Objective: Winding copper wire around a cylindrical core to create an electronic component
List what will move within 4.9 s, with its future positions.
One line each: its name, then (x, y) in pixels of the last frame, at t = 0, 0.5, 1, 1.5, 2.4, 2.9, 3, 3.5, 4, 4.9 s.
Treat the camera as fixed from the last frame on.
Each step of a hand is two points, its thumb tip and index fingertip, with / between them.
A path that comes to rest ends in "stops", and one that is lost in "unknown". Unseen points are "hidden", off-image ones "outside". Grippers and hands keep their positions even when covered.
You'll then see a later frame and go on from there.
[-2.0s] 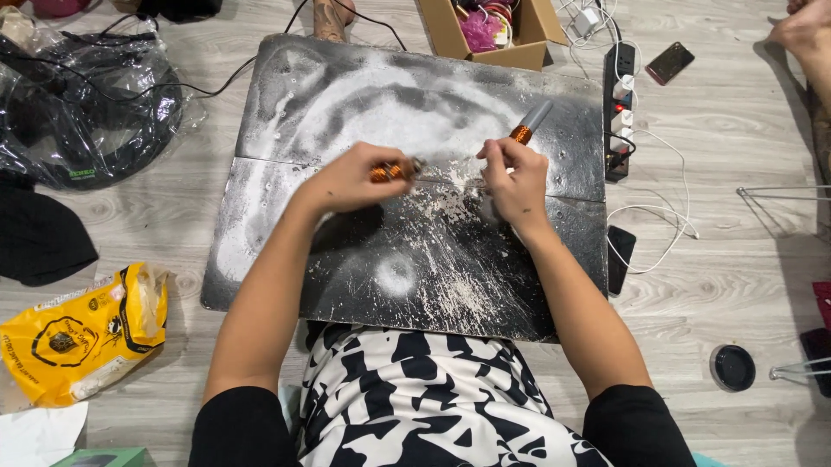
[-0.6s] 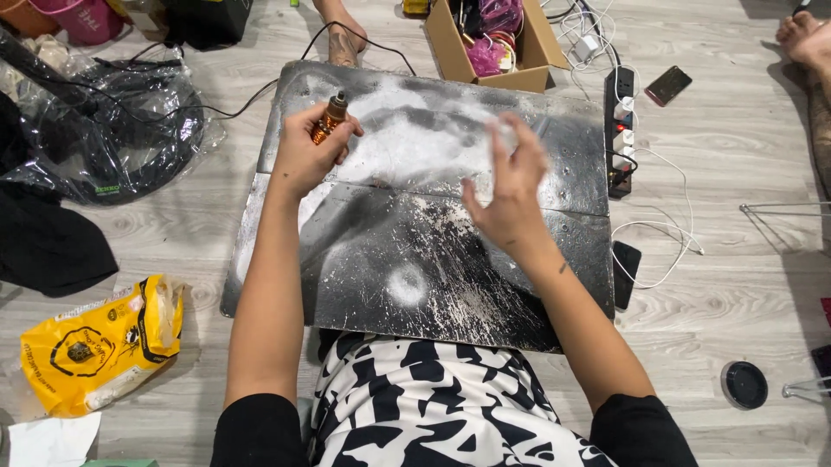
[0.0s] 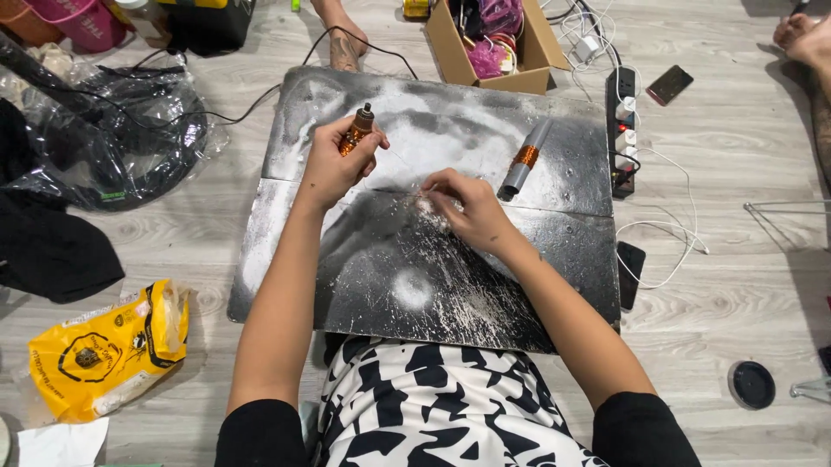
brown cylindrical core wound with copper wire: (355, 135) (370, 145) (401, 167) (415, 203) (417, 198) (409, 183) (408, 178) (394, 162) (387, 161) (400, 177)
left hand: (379, 134)/(381, 142) (389, 148)/(389, 153) (420, 177)/(416, 180) (425, 222)/(416, 221) (426, 216)/(417, 210) (433, 197)/(423, 200) (425, 187)/(421, 198) (408, 161)/(406, 180) (408, 150)/(407, 165) (413, 158)/(412, 176)
right hand: (428, 193)/(421, 186) (452, 182)/(444, 176) (430, 196)/(430, 189) (440, 203)/(436, 199) (436, 206)/(435, 203) (437, 205)/(436, 199) (436, 203)/(435, 200) (441, 192)/(438, 172) (435, 193)/(428, 186) (442, 185)/(440, 178)

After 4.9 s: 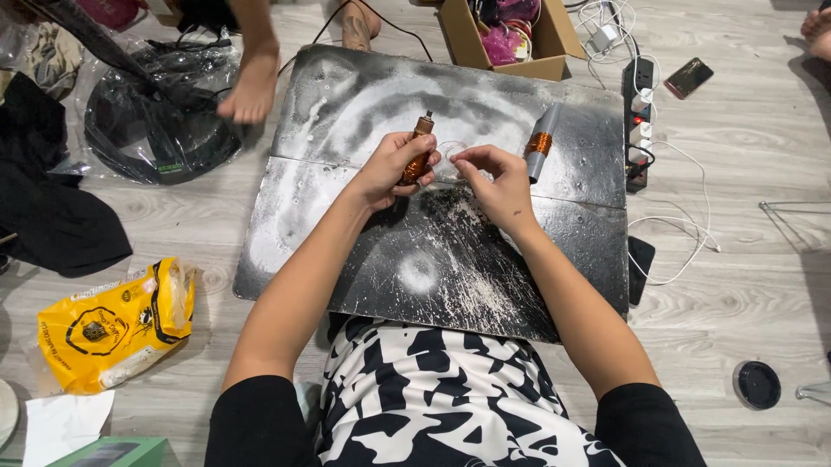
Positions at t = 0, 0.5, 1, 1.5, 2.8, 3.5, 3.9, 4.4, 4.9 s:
brown cylindrical core wound with copper wire: (417, 153) (399, 142) (394, 140) (388, 132) (377, 131) (393, 133) (404, 139) (412, 145) (417, 142)
left hand: (432, 133)/(430, 152) (414, 122)/(413, 137) (413, 122)/(407, 139) (402, 112)/(399, 129) (403, 127)/(403, 123) (419, 132)/(416, 131) (430, 143)/(429, 138) (436, 155)/(436, 151) (441, 152)/(440, 150)
right hand: (459, 164)/(457, 156) (522, 128)/(518, 130) (567, 115)/(563, 111) (584, 110)/(580, 100) (580, 127)/(595, 99) (467, 160)/(469, 153) (464, 164)/(456, 155) (468, 165)/(459, 161) (469, 161)/(456, 163)

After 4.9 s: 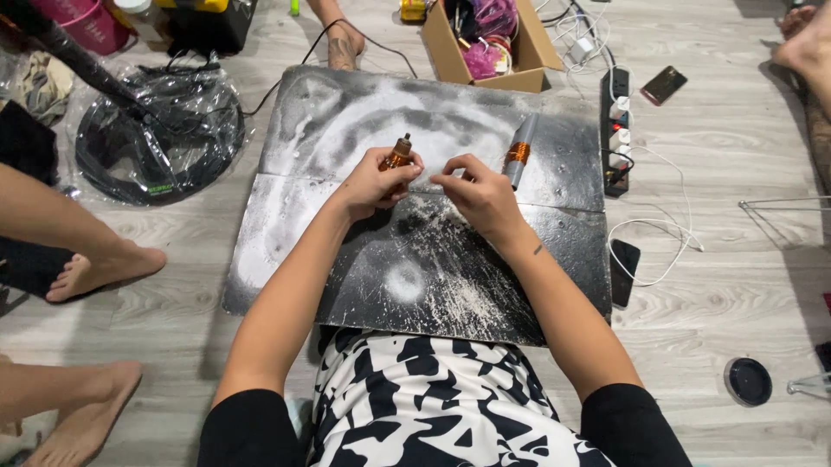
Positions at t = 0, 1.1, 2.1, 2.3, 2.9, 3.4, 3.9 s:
brown cylindrical core wound with copper wire: (396, 160) (360, 141) (343, 130) (344, 130) (349, 138) stops
left hand: (420, 168)/(419, 166) (383, 133)/(383, 130) (361, 119)/(364, 118) (363, 119)/(365, 118) (371, 126)/(371, 126) (370, 133)/(370, 126) (370, 126)/(368, 125)
right hand: (446, 175)/(434, 178) (467, 185)/(458, 144) (537, 131)/(541, 116) (542, 143)/(548, 113) (590, 114)/(568, 155) (569, 121)/(582, 79) (598, 112)/(575, 139)

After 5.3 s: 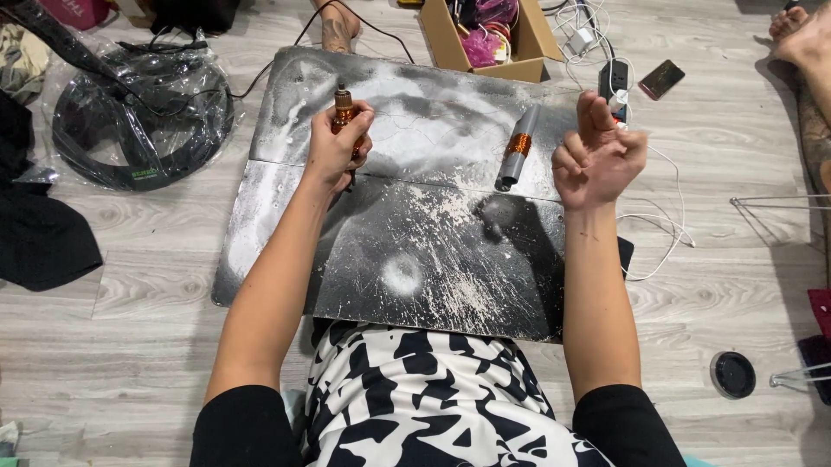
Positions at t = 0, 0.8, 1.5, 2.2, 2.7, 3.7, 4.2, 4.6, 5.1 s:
brown cylindrical core wound with copper wire: (344, 122) (345, 121) (349, 122) (353, 122) (355, 125) (362, 119) (351, 119) stops
left hand: (370, 112)/(369, 110) (369, 111)/(370, 111) (375, 119)/(373, 114) (381, 123)/(379, 118) (384, 125)/(381, 121) (386, 120)/(386, 119) (372, 115)/(373, 113) (367, 111)/(368, 109) (365, 109)/(366, 109)
right hand: (622, 137)/(603, 96) (604, 116)/(626, 105) (653, 109)/(631, 93) (604, 121)/(585, 92) (612, 99)/(632, 72) (626, 111)/(632, 125) (600, 170)/(688, 115) (308, 362)/(238, 321) (435, 206)/(411, 211)

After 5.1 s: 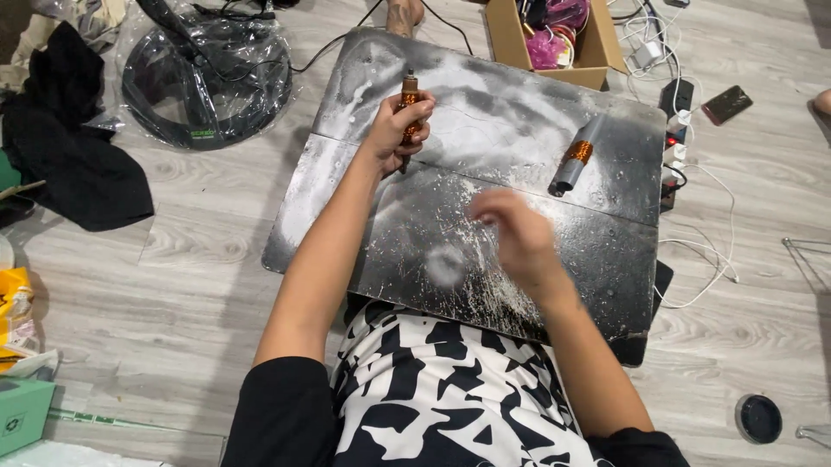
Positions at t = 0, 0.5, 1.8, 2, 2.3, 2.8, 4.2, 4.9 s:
brown cylindrical core wound with copper wire: (409, 108) (408, 111) (413, 112) (415, 113) stops
left hand: (431, 101)/(430, 100) (431, 106)/(429, 105) (435, 115)/(438, 112) (437, 116)/(439, 113) (436, 117)/(437, 112) (435, 113)/(438, 109) (445, 108)/(444, 108) (439, 107)/(439, 104)
right hand: (494, 205)/(470, 207) (549, 221)/(551, 215) (710, 144)/(682, 147) (707, 125)/(683, 103) (721, 81)/(763, 47) (791, 97)/(758, 158) (725, 128)/(757, 73) (788, 150)/(716, 144)

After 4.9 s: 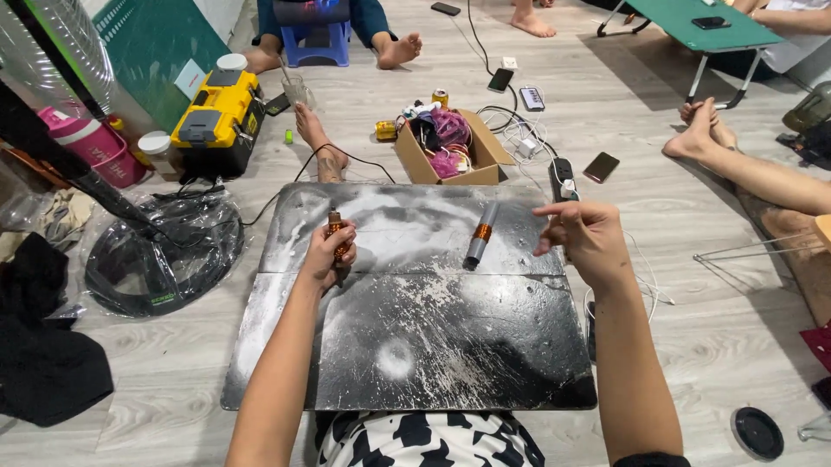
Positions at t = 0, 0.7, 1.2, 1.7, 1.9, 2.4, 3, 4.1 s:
brown cylindrical core wound with copper wire: (338, 237) (340, 238) (339, 240) (338, 241) (337, 242) (328, 242) (378, 252) (391, 273)
left hand: (351, 228)/(352, 225) (354, 229)/(354, 227) (355, 234)/(356, 229) (355, 233)/(355, 230) (351, 233)/(353, 231) (344, 233)/(347, 230) (398, 263)/(402, 255) (406, 286)/(407, 290)
right hand: (568, 205)/(537, 210) (539, 240)/(535, 224) (534, 284)/(554, 297) (536, 239)/(530, 188) (531, 229)/(519, 187) (530, 235)/(529, 186) (462, 283)/(456, 260) (432, 290)/(428, 292)

